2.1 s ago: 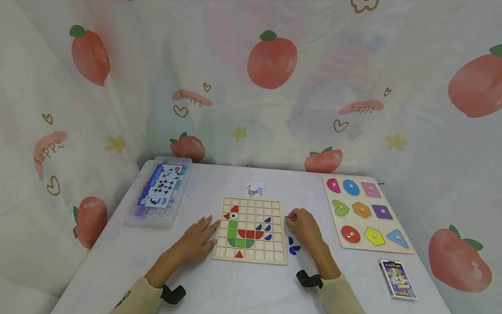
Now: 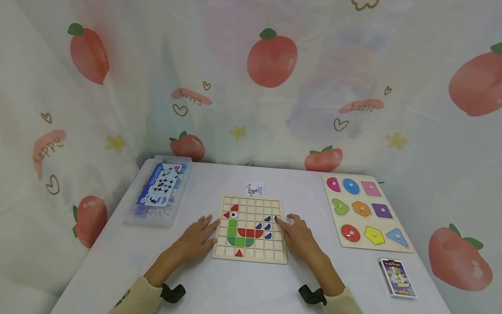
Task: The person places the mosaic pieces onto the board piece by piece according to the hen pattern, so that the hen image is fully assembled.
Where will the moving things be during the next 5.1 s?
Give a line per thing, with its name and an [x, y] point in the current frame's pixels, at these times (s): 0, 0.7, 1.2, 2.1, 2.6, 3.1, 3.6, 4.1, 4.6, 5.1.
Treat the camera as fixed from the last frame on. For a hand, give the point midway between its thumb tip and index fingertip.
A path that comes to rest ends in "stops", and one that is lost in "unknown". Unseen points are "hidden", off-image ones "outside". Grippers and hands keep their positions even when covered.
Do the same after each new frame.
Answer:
blue half-circle mosaic piece: [291, 239] [291, 239] [293, 233] [296, 233] [295, 232] [276, 225] stops
right hand: [288, 224] [302, 234] [300, 235] [305, 233] [303, 234] [286, 228] [286, 228] [296, 228] [303, 249] [302, 250]

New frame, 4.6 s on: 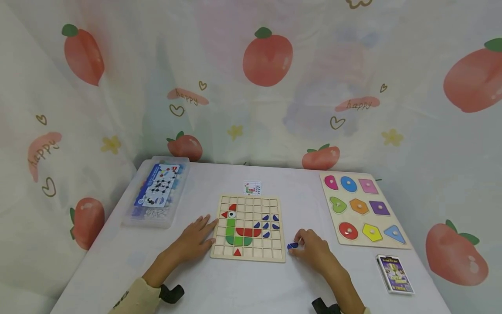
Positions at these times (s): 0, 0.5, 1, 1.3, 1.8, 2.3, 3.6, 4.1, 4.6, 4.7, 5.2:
blue half-circle mosaic piece: [289, 247] [291, 246] [291, 247] [293, 252] [294, 249] [278, 233] stops
blue half-circle mosaic piece: [295, 245] [295, 245] [295, 245] [295, 245] [295, 245] hidden hidden [295, 244] [295, 243] [294, 244] [277, 245]
right hand: [301, 247] [300, 248] [298, 249] [301, 253] [302, 250] [286, 236] [291, 235] [304, 245] [302, 246] [301, 246] [286, 246]

